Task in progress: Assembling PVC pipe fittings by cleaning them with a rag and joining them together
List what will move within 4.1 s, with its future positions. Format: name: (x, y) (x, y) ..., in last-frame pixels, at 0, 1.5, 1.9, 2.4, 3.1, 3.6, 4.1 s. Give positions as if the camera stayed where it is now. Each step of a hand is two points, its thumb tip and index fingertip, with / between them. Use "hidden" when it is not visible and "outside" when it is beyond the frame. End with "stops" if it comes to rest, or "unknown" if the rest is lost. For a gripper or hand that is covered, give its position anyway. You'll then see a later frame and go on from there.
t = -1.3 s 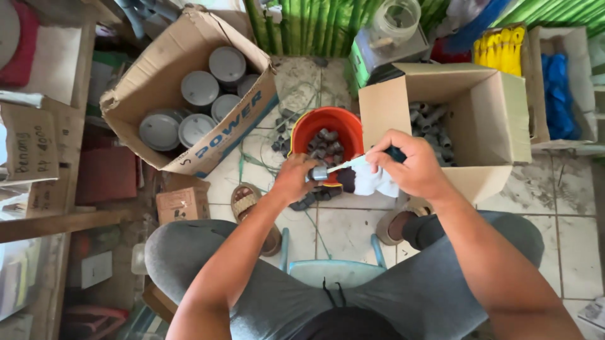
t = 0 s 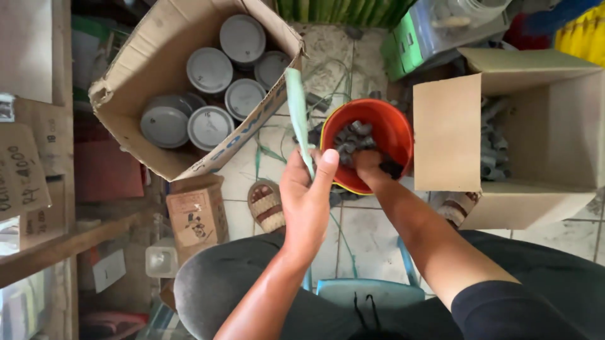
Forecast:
pale green toothbrush: (299, 118) (269, 145) (346, 154) (374, 129) (395, 152) (416, 184) (406, 158)
multicolored cloth rag: (389, 167) (372, 190) (447, 250) (471, 195) (459, 193) (520, 174) (450, 196)
gray PVC elbow fitting: hidden (345, 147) (431, 179) (406, 148) (429, 176) (447, 200) hidden
left hand: (329, 154)/(326, 159) (324, 165)/(332, 154) (387, 180)/(402, 175) (399, 158)/(400, 153) (403, 174)/(407, 183) (432, 200)/(424, 212) (405, 182)/(406, 170)
right hand: (358, 155)/(361, 160) (345, 161)/(351, 139) (438, 206)/(455, 175) (495, 201)/(522, 153) (462, 186)/(491, 159) (544, 148)/(576, 125) (468, 195)/(458, 172)

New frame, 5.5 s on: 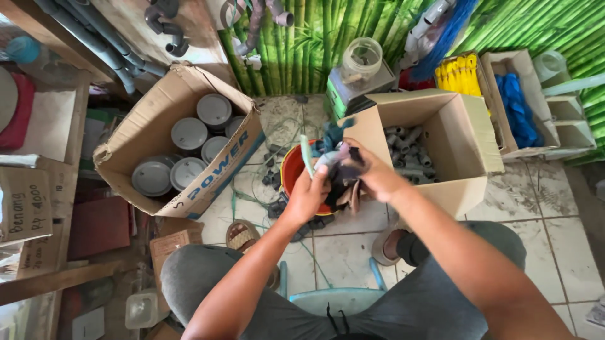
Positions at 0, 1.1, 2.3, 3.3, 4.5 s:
pale green toothbrush: (307, 157) (283, 151) (294, 162) (308, 152) (299, 157)
multicolored cloth rag: (342, 168) (358, 145) (338, 186) (346, 149) (343, 183)
gray PVC elbow fitting: (326, 162) (318, 163) (317, 153) (323, 159) (319, 155)
left hand: (326, 166)/(330, 166) (303, 157)/(321, 179) (314, 163)/(319, 169) (321, 163)/(322, 178) (313, 165)/(317, 176)
right hand: (340, 163)/(342, 134) (365, 155)/(361, 135) (332, 175)/(341, 141) (354, 155)/(347, 126) (334, 157)/(340, 164)

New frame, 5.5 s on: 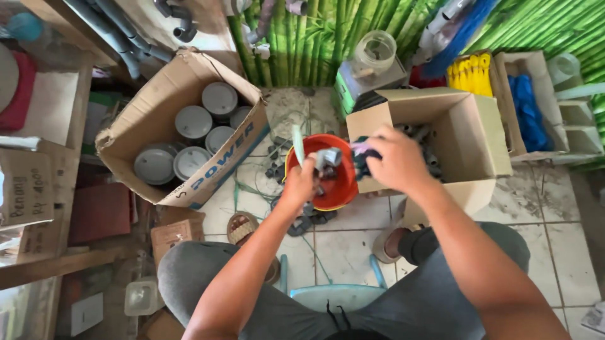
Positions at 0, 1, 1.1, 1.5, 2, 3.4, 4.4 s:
pale green toothbrush: (299, 146) (280, 145) (278, 144) (282, 145) (289, 147) (303, 149) (328, 164)
multicolored cloth rag: (364, 156) (346, 172) (355, 173) (350, 172) (334, 159) (344, 195) (348, 181)
gray PVC elbow fitting: (327, 159) (316, 147) (316, 147) (318, 150) hidden (326, 154) hidden
left hand: (318, 157)/(324, 179) (301, 150)/(316, 168) (299, 150)/(313, 167) (304, 153)/(315, 171) (310, 157)/(320, 175) (333, 166)/(326, 154) (338, 182)/(335, 194)
right hand: (372, 156)/(366, 149) (353, 179)/(345, 151) (346, 170)/(349, 143) (349, 178)/(349, 149) (340, 166)/(332, 156) (340, 170)/(338, 165) (337, 178)/(334, 161)

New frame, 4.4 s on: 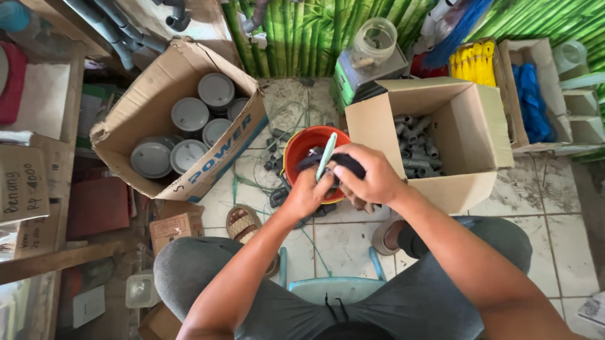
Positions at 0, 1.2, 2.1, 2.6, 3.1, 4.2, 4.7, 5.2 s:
pale green toothbrush: (326, 156) (335, 166) (283, 141) (301, 137) (301, 135) (296, 142) (305, 144) (322, 182)
multicolored cloth rag: (346, 174) (380, 191) (334, 166) (364, 193) (385, 144) (354, 168) (342, 166) (362, 203)
gray PVC elbow fitting: hidden hidden (314, 150) (329, 148) (324, 154) (323, 154) (322, 163) (328, 165)
left hand: (336, 174)/(333, 186) (335, 175)/(329, 165) (299, 150)/(319, 166) (328, 157)/(315, 150) (313, 152)/(317, 158) (320, 152)/(323, 159) (322, 160)/(320, 171) (327, 178)/(324, 154)
right hand: (335, 170)/(331, 153) (349, 165)/(341, 155) (332, 170)/(329, 163) (343, 158)/(340, 163) (381, 123)/(382, 105) (348, 147)/(347, 132) (340, 186)/(339, 181) (348, 175)/(353, 191)

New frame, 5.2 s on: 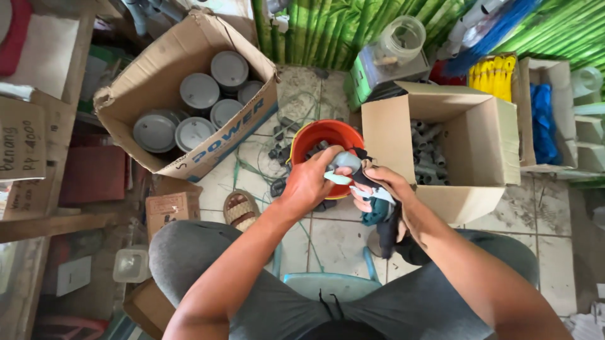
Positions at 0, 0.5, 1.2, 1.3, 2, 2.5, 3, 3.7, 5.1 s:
pale green toothbrush: (337, 178) (311, 130) (300, 124) (306, 132) (301, 128) (312, 140) (293, 124) (319, 135) (348, 149)
multicolored cloth rag: (377, 203) (354, 174) (370, 189) (361, 183) (370, 191) (370, 211) (391, 169) (389, 170) (386, 179)
gray PVC elbow fitting: (346, 161) (340, 143) (342, 152) (338, 163) (344, 153) (340, 151) (321, 149) (356, 153) (375, 122)
left hand: (343, 173)/(343, 149) (336, 148)/(333, 159) (302, 135)/(335, 147) (321, 147)/(328, 159) (309, 139)/(331, 145) (356, 160)/(352, 146) (313, 135)/(329, 161) (299, 135)/(332, 158) (334, 154)/(333, 158)
right hand: (365, 173)/(369, 190) (349, 176)/(355, 179) (350, 183)/(352, 184) (353, 183)/(362, 183) (358, 187)/(359, 193) (351, 179)/(352, 182) (373, 156)/(390, 146) (366, 166)/(370, 145) (386, 149)/(386, 117)

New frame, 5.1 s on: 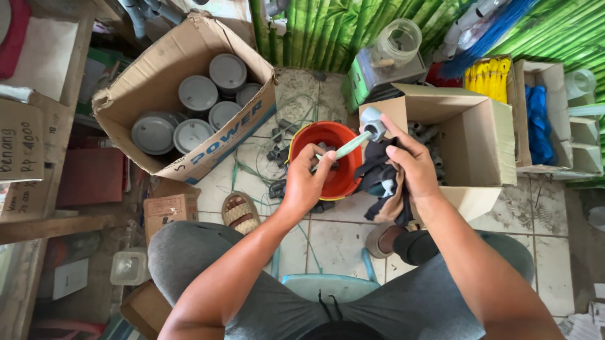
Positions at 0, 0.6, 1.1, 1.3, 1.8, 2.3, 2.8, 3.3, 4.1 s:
pale green toothbrush: (346, 149) (334, 160) (331, 164) (334, 160) (331, 160) (329, 166) (329, 165) (324, 159) (326, 161)
multicolored cloth rag: (384, 178) (355, 185) (356, 184) (353, 185) (359, 184) (352, 188) (347, 194) (368, 183) (363, 181)
gray PVC elbow fitting: (372, 123) (356, 139) (357, 140) (357, 140) (360, 139) (359, 140) (350, 151) (342, 162) (344, 161)
left hand: (332, 155)/(331, 159) (324, 154)/(338, 155) (334, 157)/(335, 152) (326, 154)/(334, 147) (338, 158)/(336, 154) (338, 160)/(339, 161) (321, 146)/(347, 151) (338, 160)/(337, 146) (344, 163)/(336, 149)
right hand: (384, 149)/(383, 117) (348, 179)/(343, 149) (349, 178)/(344, 150) (350, 180)/(348, 149) (358, 178)/(358, 147) (347, 183)/(348, 146) (343, 192)/(336, 163) (368, 181)/(359, 168) (360, 175)/(359, 169)

